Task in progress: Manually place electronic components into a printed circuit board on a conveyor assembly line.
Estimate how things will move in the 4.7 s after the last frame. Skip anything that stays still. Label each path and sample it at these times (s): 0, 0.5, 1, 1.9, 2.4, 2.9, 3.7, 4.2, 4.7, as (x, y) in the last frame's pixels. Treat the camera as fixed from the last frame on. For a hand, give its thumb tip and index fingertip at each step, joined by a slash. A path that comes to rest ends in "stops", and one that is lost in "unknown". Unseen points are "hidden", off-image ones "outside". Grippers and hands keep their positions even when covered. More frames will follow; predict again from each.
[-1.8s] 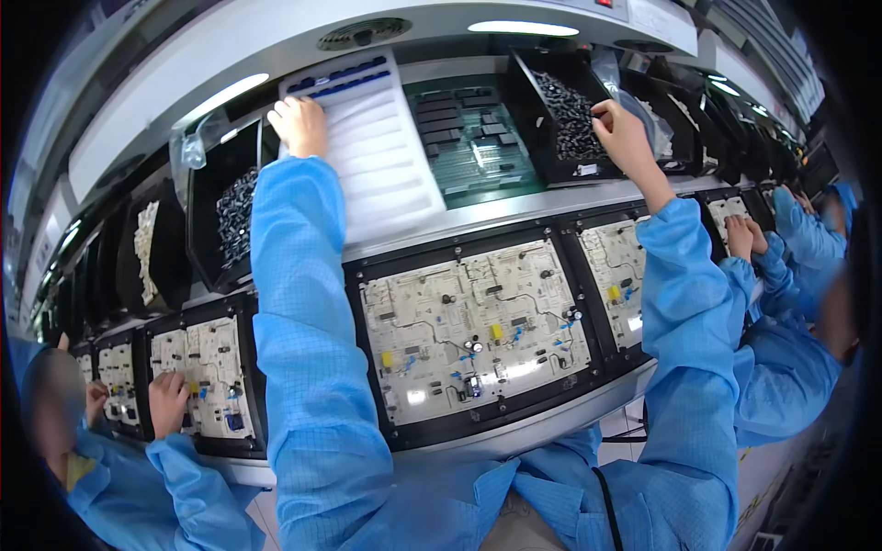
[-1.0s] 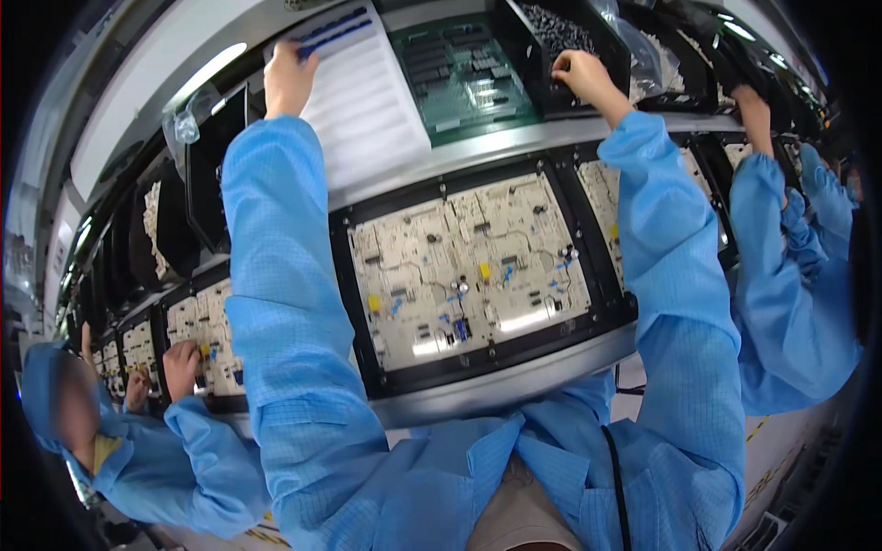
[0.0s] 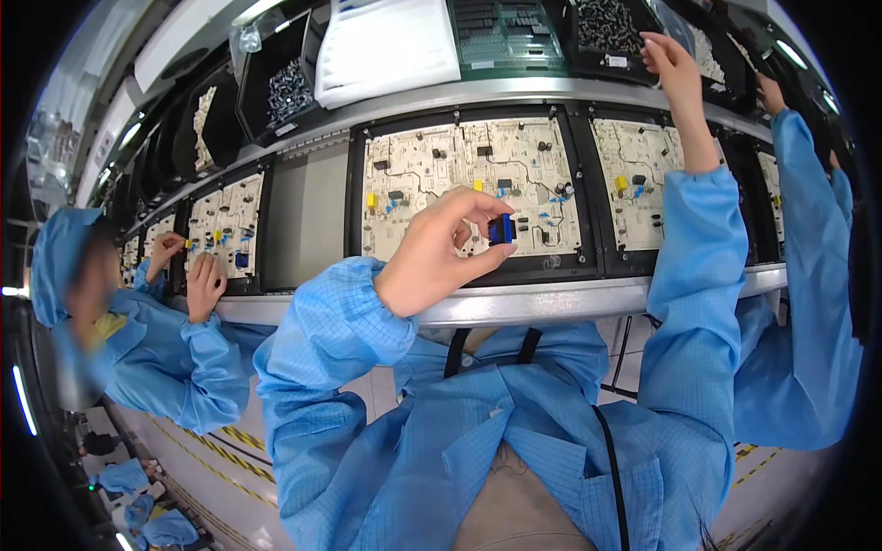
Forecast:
blue transformer: (502, 229) (522, 248) (532, 255) (552, 216) (547, 213) (546, 215) (555, 228) stops
black cylindrical capacitor: (642, 39) (648, 69) hidden hidden hidden hidden hidden (672, 114) (659, 142)
left hand: (504, 254)/(507, 214) (524, 268)/(534, 232) (531, 275)/(539, 231) (554, 225)/(557, 208) (549, 221)/(551, 206) (547, 225)/(551, 206) (551, 247)/(561, 212) (308, 89)/(305, 80) (311, 92)/(307, 87)
right hand: (646, 42)/(639, 34) (652, 68)/(647, 69) (658, 69)/(653, 70) (649, 60)/(645, 62) (651, 63)/(646, 60) (654, 64)/(649, 61) (679, 65)/(673, 61) (667, 109)/(670, 108) (659, 146)/(653, 139)

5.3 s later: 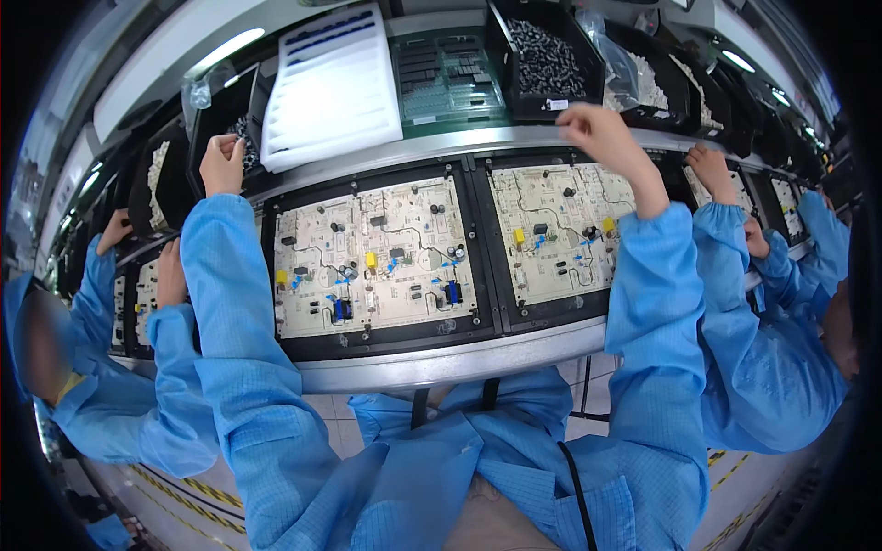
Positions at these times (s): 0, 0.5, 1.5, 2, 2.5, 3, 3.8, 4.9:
black cylindrical capacitor: hidden (535, 75) (560, 117) (638, 180) (632, 178) hidden hidden hidden
small dark capacitor: (240, 141) (352, 208) (449, 238) (495, 254) (503, 254) (577, 261) (576, 274) hidden
left hand: (240, 141)/(233, 139) (346, 217)/(356, 199) (485, 249)/(504, 258) (488, 256)/(505, 248) (496, 258)/(506, 249) (576, 275)/(578, 261) (575, 284)/(575, 270) (571, 279)/(569, 273)
right hand: (562, 135)/(561, 123) (534, 74)/(537, 69) (566, 125)/(565, 117) (643, 180)/(637, 174) (637, 181)/(635, 176) (542, 95)/(537, 91) (500, 93)/(497, 87) (553, 131)/(538, 122)

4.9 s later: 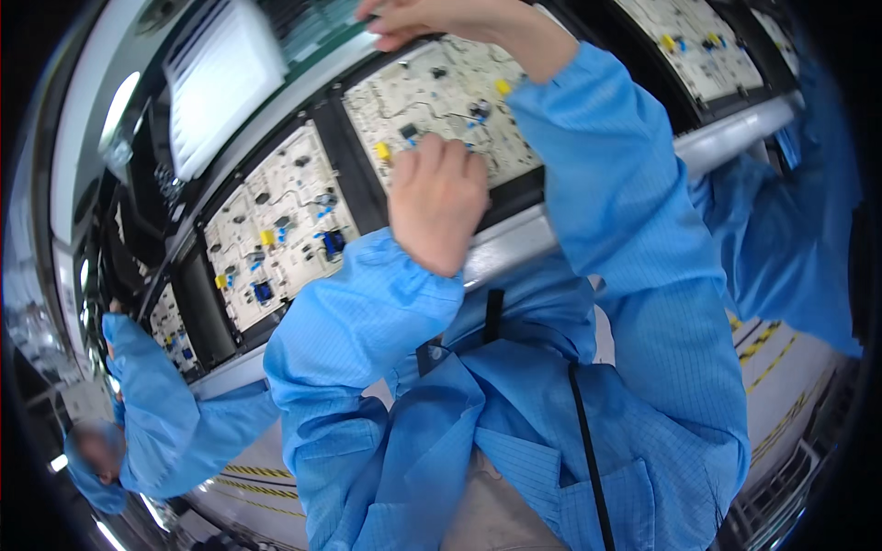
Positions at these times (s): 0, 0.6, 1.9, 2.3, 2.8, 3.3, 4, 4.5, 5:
blue transformer: hidden hidden hidden hidden (200, 36) (299, 117) (485, 162) (477, 180) (489, 146)
black rectangular component: (369, 18) (369, 60) (373, 111) stops
left hand: (469, 181)/(464, 175) (161, 159)/(158, 161) (208, 163)/(201, 164) (212, 157)/(207, 155) (217, 146)/(214, 142) (170, 155)/(168, 140) (168, 181)/(175, 160) (173, 184)/(182, 166) (182, 171)/(192, 155)
right hand: (365, 24)/(355, 22) (384, 70)/(370, 58) (264, 52)/(267, 40) (208, 51)/(209, 48) (201, 39)/(199, 24) (340, 119)/(299, 101) (514, 173)/(480, 152) (500, 199)/(478, 162) (519, 158)/(497, 122)

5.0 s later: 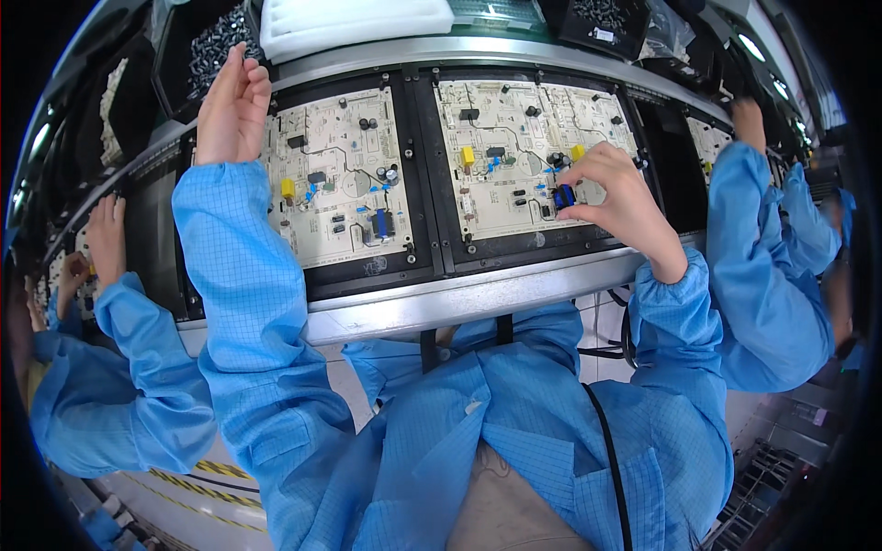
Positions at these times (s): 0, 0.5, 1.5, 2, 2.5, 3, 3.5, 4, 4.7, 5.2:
black cylindrical capacitor: hidden hidden hidden hidden (595, 1) (603, 85) (604, 100) (613, 79) (614, 71) (632, 71)
small dark capacitor: (244, 52) (238, 48) (245, 42) (284, 45) (303, 40) (433, 44) (443, 47) (621, 197) (612, 199) hidden
left hand: (228, 58)/(245, 48) (224, 57)/(244, 42) (233, 52)/(249, 37) (272, 56)/(275, 37) (293, 52)/(297, 33) (430, 51)/(430, 33) (447, 56)/(444, 41) (617, 210)/(618, 193) (610, 207)/(609, 195) (617, 206)/(616, 207)
right hand: (571, 216)/(571, 181) (570, 215)/(569, 183) (574, 218)/(563, 189) (589, 7)/(589, 1) (598, 4)/outside (611, 83)/(612, 81) (609, 104)/(606, 97) (617, 80)/(616, 75) (622, 74)/(622, 70) (638, 76)/(638, 71)

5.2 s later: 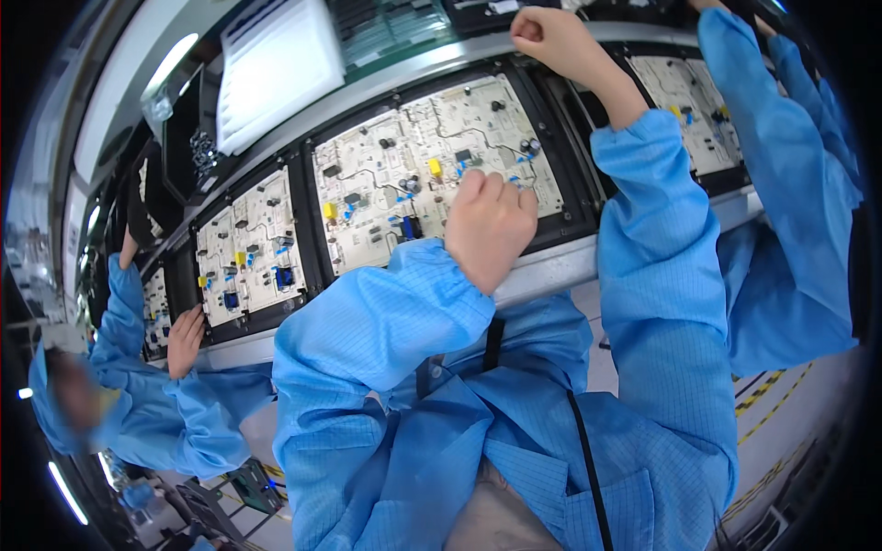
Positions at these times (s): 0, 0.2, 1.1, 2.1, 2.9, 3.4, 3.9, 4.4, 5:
black cylindrical capacitor: (514, 37) (581, 11) (682, 68) (675, 66) (683, 78) (692, 77) hidden hidden hidden
left hand: (516, 210)/(512, 212) (462, 203)/(457, 193) (214, 149)/(208, 148) (214, 144)/(211, 141) (211, 138)/(211, 141) (213, 134)/(211, 124) (233, 161)/(225, 151) (231, 174)/(225, 162) (230, 160)/(227, 151)
right hand: (522, 38)/(524, 33) (586, 16)/(588, 8) (694, 74)/(692, 69) (689, 78)/(690, 72) (685, 80)/(689, 78) (690, 77)/(694, 74) outside outside outside

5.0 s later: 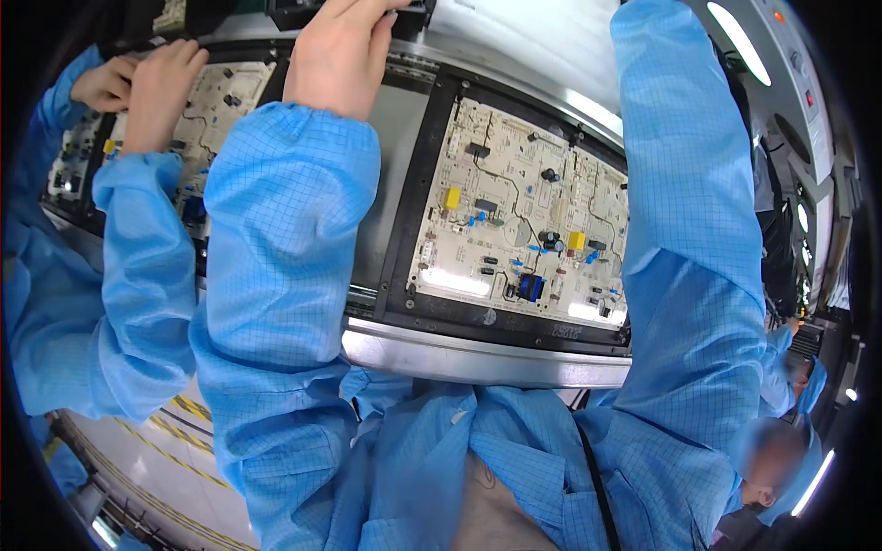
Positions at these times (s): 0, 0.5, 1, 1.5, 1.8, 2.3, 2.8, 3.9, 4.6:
blue transformer: hidden (708, 84) (670, 250) (672, 268) (654, 289) (656, 291) (625, 297) (623, 297) (618, 300)
black rectangular component: hidden hidden hidden hidden hidden hidden hidden (604, 179) (593, 202)
left hand: (397, 6)/outside outside (621, 5)/outside (632, 44)/(629, 25) (639, 42)/(636, 25) (639, 26)/(639, 18) (689, 58)/(695, 53) (600, 182)/(605, 164) (588, 202)/(590, 189)
right hand: outside (705, 90)/(710, 70) (663, 260)/(674, 241) (664, 289)/(681, 266) (651, 305)/(666, 281) (651, 308)/(665, 282) (625, 315)/(632, 288) (620, 310)/(630, 285) (632, 302)/(642, 280)

